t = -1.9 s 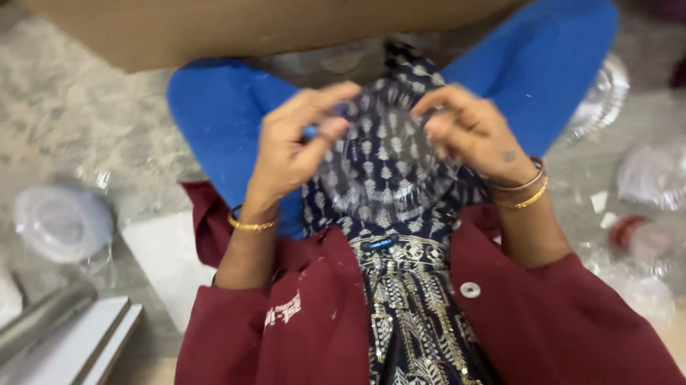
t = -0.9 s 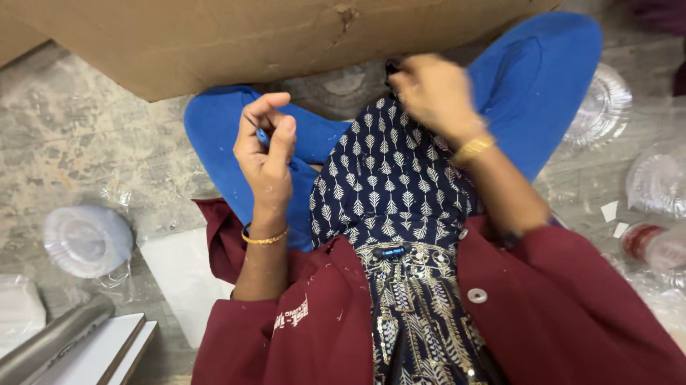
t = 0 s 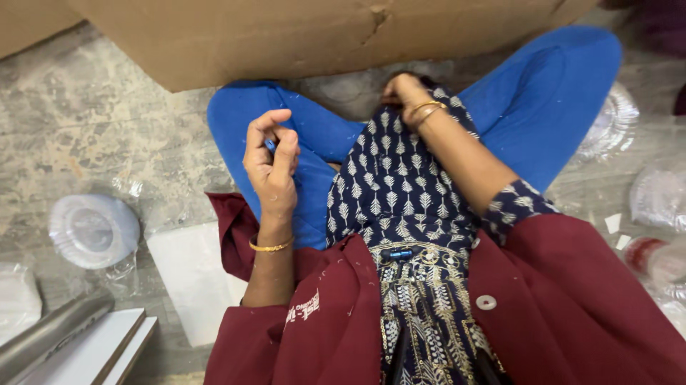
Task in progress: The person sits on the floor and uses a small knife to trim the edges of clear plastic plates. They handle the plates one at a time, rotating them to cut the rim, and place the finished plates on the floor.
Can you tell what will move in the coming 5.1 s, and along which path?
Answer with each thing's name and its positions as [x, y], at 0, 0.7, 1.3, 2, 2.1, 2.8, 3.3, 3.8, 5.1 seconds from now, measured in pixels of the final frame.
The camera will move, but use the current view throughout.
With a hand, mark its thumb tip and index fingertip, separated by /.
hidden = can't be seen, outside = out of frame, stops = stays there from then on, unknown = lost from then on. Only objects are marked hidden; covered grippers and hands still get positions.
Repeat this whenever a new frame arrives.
clear plastic plate: [367, 92] [359, 94] [387, 98] [372, 122] [370, 123] [359, 129] [360, 129] [355, 133] [352, 138]
small blue-handled knife: [270, 144] [266, 142] [206, 132] [203, 138] stops
translucent plastic bag: [193, 278] [193, 278] [193, 278] [204, 270] [204, 265] [201, 278] [196, 277] [195, 281] hidden
left hand: [290, 132]/[284, 115] [287, 129]/[281, 113] [223, 115]/[187, 108] [194, 199]/[191, 196] [193, 209]/[194, 203] [196, 195]/[187, 196] [180, 215]/[187, 218] [195, 229]/[193, 216] unknown
right hand: [381, 82]/[379, 80] [368, 84]/[366, 85] [432, 67]/[424, 58] [418, 82]/[410, 75] [416, 85]/[409, 79] [398, 93]/[395, 87] [406, 88]/[400, 80] [404, 92]/[396, 83] [391, 99]/[387, 92]

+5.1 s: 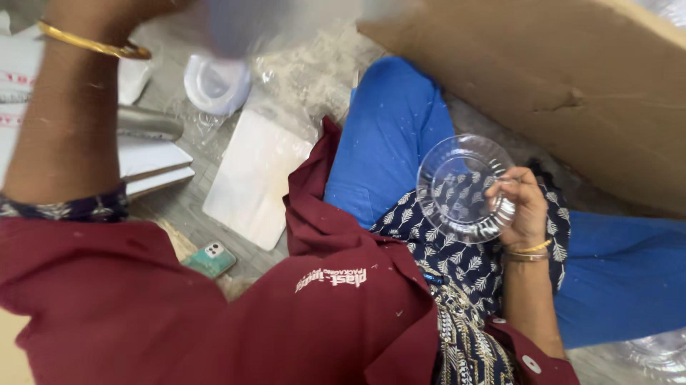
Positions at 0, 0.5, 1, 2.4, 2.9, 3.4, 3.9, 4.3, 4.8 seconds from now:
clear plastic plate: [467, 188] [426, 184] [413, 184] [426, 220] [427, 225] [425, 228] [428, 234] [451, 235] [558, 277]
right hand: [506, 183]/[508, 175] [464, 176]/[466, 170] [453, 173]/[453, 167] [463, 200]/[460, 194] [462, 209]/[453, 201] [460, 212]/[451, 204] [464, 219]/[454, 208] [499, 216]/[492, 205] [598, 242]/[585, 243]

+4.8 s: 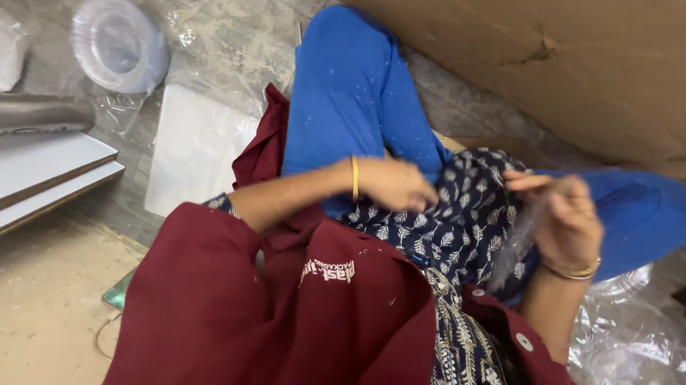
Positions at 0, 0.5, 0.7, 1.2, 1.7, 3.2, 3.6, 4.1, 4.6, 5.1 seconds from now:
clear plastic plate: [522, 237] [469, 228] [464, 229] [451, 234] [497, 255] [606, 241] [446, 163] [346, 143] [335, 176] [361, 172]
left hand: [424, 205]/[433, 202] [462, 87]/[464, 46] [464, 100]/[471, 60] [433, 153]/[430, 139] [427, 150]/[417, 125] [446, 221]/[468, 192] [407, 152]/[418, 142] [311, 147]/[315, 134] [298, 167]/[303, 154] [332, 157]/[342, 144]
right hand: [559, 199]/[547, 201] [503, 192]/[498, 194] [497, 194]/[491, 199] [474, 201]/[466, 206] [539, 212]/[532, 219] [681, 237]/[668, 238] [593, 260]/[603, 254] [519, 208]/[518, 210] [511, 190]/[511, 190] [540, 165]/[541, 163]

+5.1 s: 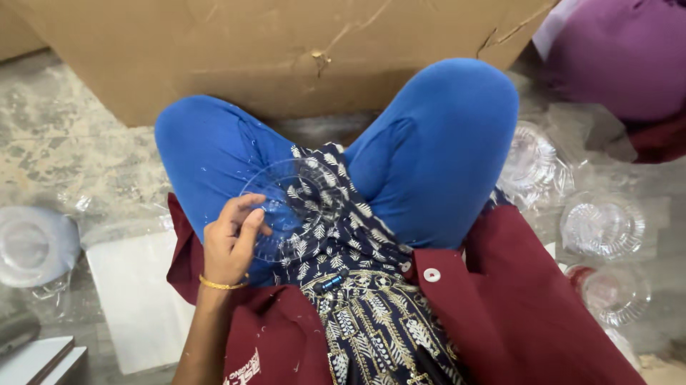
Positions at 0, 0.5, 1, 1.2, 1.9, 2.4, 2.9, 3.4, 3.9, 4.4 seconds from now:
clear plastic plate: [287, 210] [316, 183] [413, 178] [438, 182] hidden hidden [551, 201] [499, 143] [417, 95] [354, 88]
small blue-handled knife: hidden hidden hidden [188, 172] [188, 172] [188, 172] [179, 161] [96, 198] [189, 130] [293, 54]
left hand: [256, 212]/[259, 199] [279, 185]/[281, 170] [303, 226]/[296, 192] [339, 235]/[325, 224] [349, 220]/[349, 206] [359, 228]/[365, 220] [199, 160]/[171, 157] [103, 180]/[94, 192] [286, 58]/[300, 70] [310, 62]/[306, 38]
right hand: [429, 123]/[429, 121] [550, 83]/[552, 76] [431, 149]/[430, 148] [463, 146]/[458, 154] [537, 157]/[523, 155] [529, 151]/[518, 152] [492, 95]/[483, 98] [530, 117]/[519, 119] [471, 48]/[469, 54] [374, 57]/[377, 50]

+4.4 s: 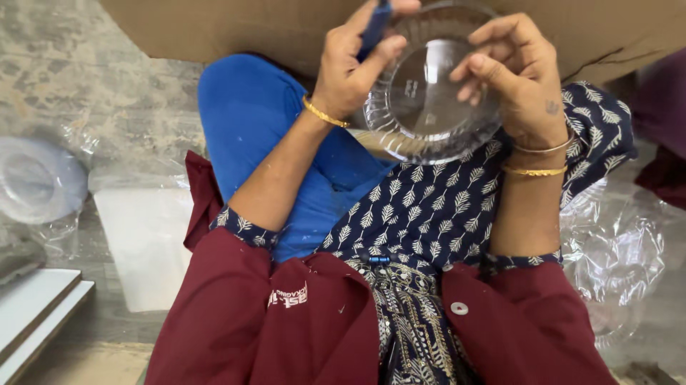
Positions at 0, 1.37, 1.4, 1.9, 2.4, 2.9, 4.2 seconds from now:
clear plastic plate: [437, 83] [463, 116] [461, 115] [462, 116] [462, 128] [465, 129] [468, 136]
small blue-handled knife: [375, 26] [388, 67] [387, 70] [399, 78] [407, 96] [400, 103] [409, 97]
left hand: [394, 41]/[398, 6] [405, 94]/[401, 69] [408, 105]/[399, 71] [419, 129]/[403, 77] [420, 133]/[401, 99] [421, 130]/[401, 111] [425, 149]/[403, 101]
right hand: [479, 51]/[483, 40] [479, 62]/[483, 74] [479, 62]/[484, 74] [471, 70]/[482, 75] [470, 78]/[482, 85] [467, 80]/[479, 87] [465, 87]/[476, 92]

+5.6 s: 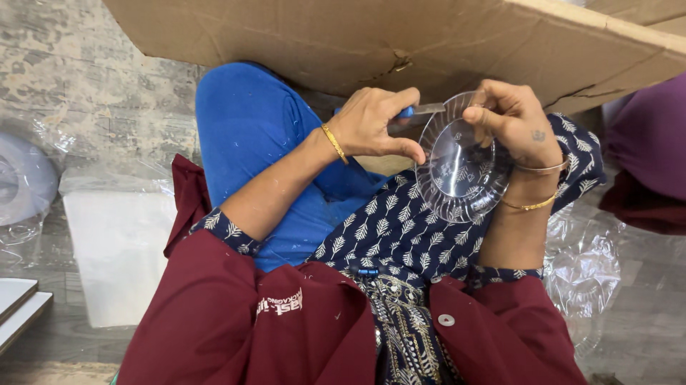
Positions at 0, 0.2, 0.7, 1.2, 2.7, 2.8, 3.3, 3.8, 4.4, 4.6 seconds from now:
clear plastic plate: [464, 156] [463, 157] [462, 168] [459, 169] [470, 157] [469, 159] [467, 162] [468, 160] [460, 177] [467, 167]
small blue-handled knife: [406, 111] [407, 122] [409, 118] [412, 129] [409, 147] [411, 135] [414, 127] [409, 118] [415, 137] [410, 149]
left hand: [422, 162]/[402, 118] [421, 165]/[399, 129] [414, 176]/[404, 119] [416, 184]/[402, 135] [429, 173]/[405, 149] [425, 174]/[405, 138] [426, 178]/[407, 132] [424, 171]/[401, 127] [419, 190]/[403, 141] [429, 178]/[404, 148]
right hand: [465, 111]/[476, 117] [464, 113]/[474, 118] [457, 123]/[467, 130] [453, 124]/[466, 130] [469, 113]/[480, 120] [469, 113]/[479, 120] [465, 116]/[475, 122] [466, 115]/[477, 123] [453, 134]/[462, 137] [463, 123]/[472, 129]

